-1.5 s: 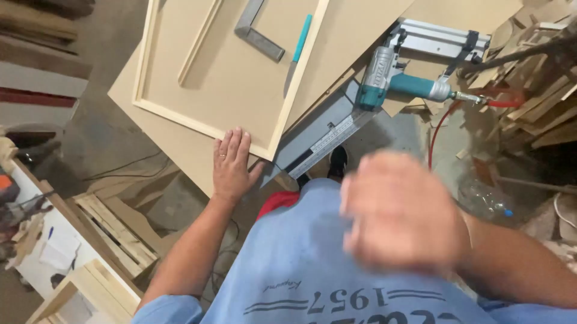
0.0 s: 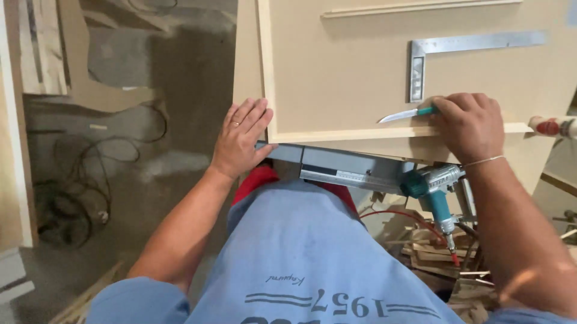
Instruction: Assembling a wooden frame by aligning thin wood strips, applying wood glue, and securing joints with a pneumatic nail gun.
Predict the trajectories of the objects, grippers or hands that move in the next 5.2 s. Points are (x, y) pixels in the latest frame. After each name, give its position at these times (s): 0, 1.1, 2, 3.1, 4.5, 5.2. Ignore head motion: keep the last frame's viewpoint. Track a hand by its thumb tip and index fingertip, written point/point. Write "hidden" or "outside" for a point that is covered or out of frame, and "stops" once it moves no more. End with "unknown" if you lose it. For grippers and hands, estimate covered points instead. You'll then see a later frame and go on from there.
teal-handled knife: (417, 112) (318, 125) (296, 124) (308, 119) (377, 21) (377, 27)
left hand: (275, 143)/(271, 113) (270, 138)/(272, 113) (261, 134)/(272, 112) (258, 129)/(269, 110) (278, 149)/(273, 113) (279, 147)/(273, 113)
right hand: (431, 114)/(434, 104) (334, 123)/(326, 121) (312, 123)/(305, 124) (321, 115)/(315, 116) (380, 44)/(385, 32) (279, 123)/(275, 129)

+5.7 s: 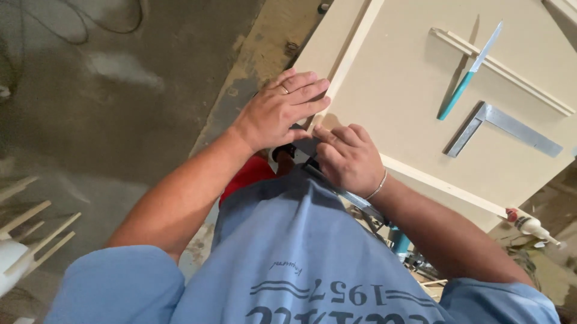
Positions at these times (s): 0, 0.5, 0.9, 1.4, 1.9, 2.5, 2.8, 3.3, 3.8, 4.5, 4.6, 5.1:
three-sided wooden frame: (401, 171) (401, 171) (401, 171) (401, 171) (401, 171) (408, 167) (393, 160) (384, 162) stops
teal-handled knife: (472, 72) (472, 72) (472, 72) (472, 72) (472, 72) (472, 72) (473, 67) (478, 198) (471, 247) (471, 253) (462, 255) (441, 232)
left hand: (309, 137)/(329, 103) (308, 139)/(330, 104) (312, 136)/(330, 101) (305, 136)/(330, 102) (306, 130)/(323, 99) (329, 105)/(317, 96) (325, 100)/(317, 80) (332, 94)/(336, 69) (383, 208)/(423, 185) (378, 203)/(413, 181) (377, 203)/(412, 181) (384, 209)/(418, 186)
right hand: (318, 158)/(319, 153) (325, 139)/(322, 125) (341, 152)/(337, 166) (308, 186)/(324, 171) (374, 199)/(391, 173) (496, 152)/(506, 146) (449, 91)/(468, 76) (469, 205)/(477, 196) (463, 254)/(470, 246) (471, 262)/(468, 247) (464, 264)/(457, 250) (443, 230)/(442, 230)

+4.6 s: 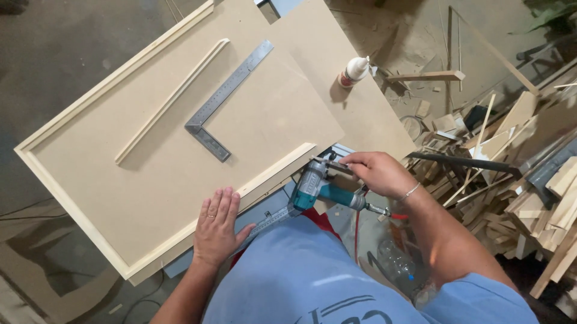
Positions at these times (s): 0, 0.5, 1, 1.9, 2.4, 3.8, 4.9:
three-sided wooden frame: (243, 192) (243, 192) (243, 192) (233, 201) (213, 212) (169, 222) (169, 222)
thin mitered wood strip: (172, 102) (172, 102) (172, 102) (159, 79) (196, 48) (263, 187) (290, 214)
teal-handled knife: (341, 166) (389, 119) (376, 125) (372, 128) stops
metal try square: (212, 105) (212, 105) (212, 105) (212, 105) (212, 105) (193, 136) (151, 139)
left hand: (257, 224)/(238, 194) (258, 225)/(239, 195) (250, 225)/(233, 195) (206, 220)/(210, 213) (184, 231)/(193, 221) (190, 201)/(182, 174) (233, 203)/(252, 194)
right hand: (351, 167)/(339, 163) (387, 117)/(390, 116) (381, 109)/(385, 114) (165, 81)/(169, 79) (195, 48)/(194, 56) (261, 221)/(277, 203) (285, 220)/(286, 202)

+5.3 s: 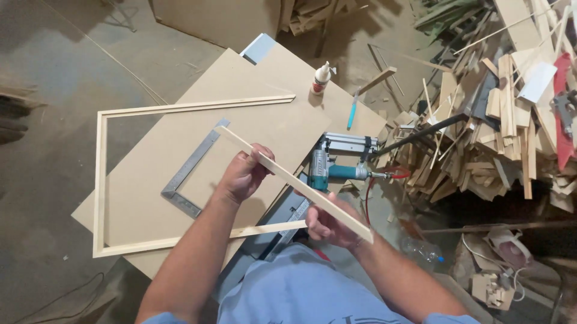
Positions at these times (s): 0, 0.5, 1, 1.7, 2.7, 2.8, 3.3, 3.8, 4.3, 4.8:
three-sided wooden frame: (225, 235) (209, 236) (192, 226) (188, 226) (191, 221) (189, 221) (177, 222) (173, 220) stops
thin mitered wood strip: (293, 182) (317, 151) (301, 144) (290, 146) (288, 159) (288, 159) (284, 155) (277, 161) (274, 165) (273, 168)
left hand: (255, 147)/(268, 158) (289, 230)/(284, 218) (266, 215)/(262, 210) (268, 217)/(263, 210) (276, 211)/(270, 206) (275, 211)/(269, 206) (265, 215)/(261, 213) (260, 215)/(258, 213) (261, 215)/(260, 213) (265, 215)/(261, 211)
right hand: (335, 182)/(305, 220) (326, 183)/(327, 168) (308, 179)/(310, 164) (295, 176)/(303, 170) (292, 196)/(291, 197) (291, 197)/(289, 197) (285, 200)/(284, 200) (278, 203)/(277, 204) stops

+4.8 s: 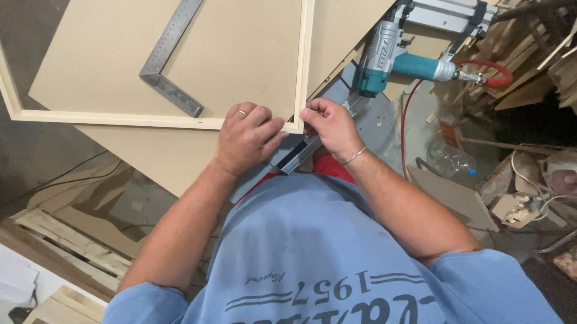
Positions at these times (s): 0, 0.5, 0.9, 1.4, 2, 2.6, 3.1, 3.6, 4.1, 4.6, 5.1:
thin mitered wood strip: (304, 52) (303, 56) (303, 58) (302, 60) (302, 62) (301, 61) (301, 64) (301, 61) (300, 56) stops
left hand: (285, 130)/(280, 124) (294, 134)/(299, 99) (294, 133)/(301, 97) (295, 134)/(300, 98) (295, 135)/(298, 99) (295, 134)/(302, 100) (295, 134)/(302, 101) (295, 134)/(303, 101) (297, 138)/(302, 104) stops
right hand: (303, 111)/(303, 111) (301, 110)/(302, 111) (302, 109)/(303, 111) (301, 109)/(304, 114) (302, 111)/(305, 115) (300, 113)/(305, 121) (298, 114)/(304, 120) (298, 114)/(305, 120) (300, 116)/(309, 124) stops

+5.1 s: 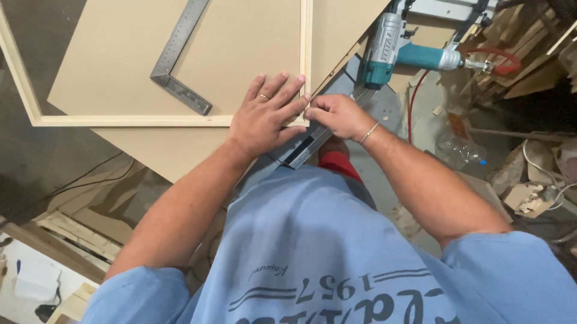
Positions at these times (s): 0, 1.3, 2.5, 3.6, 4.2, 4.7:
thin mitered wood strip: (307, 47) (306, 50) (307, 35) (310, 16) stops
teal and silver pneumatic nail gun: (403, 51) (403, 51) (403, 51) (403, 51) (413, 62) (397, 143)
left hand: (308, 131)/(309, 99) (295, 130)/(308, 99) (304, 130)/(309, 98) stops
right hand: (305, 112)/(314, 118) (320, 140)/(308, 129) (306, 113)/(311, 119) (386, 79)/(398, 97) (409, 81)/(421, 36) (387, 148)/(385, 161)

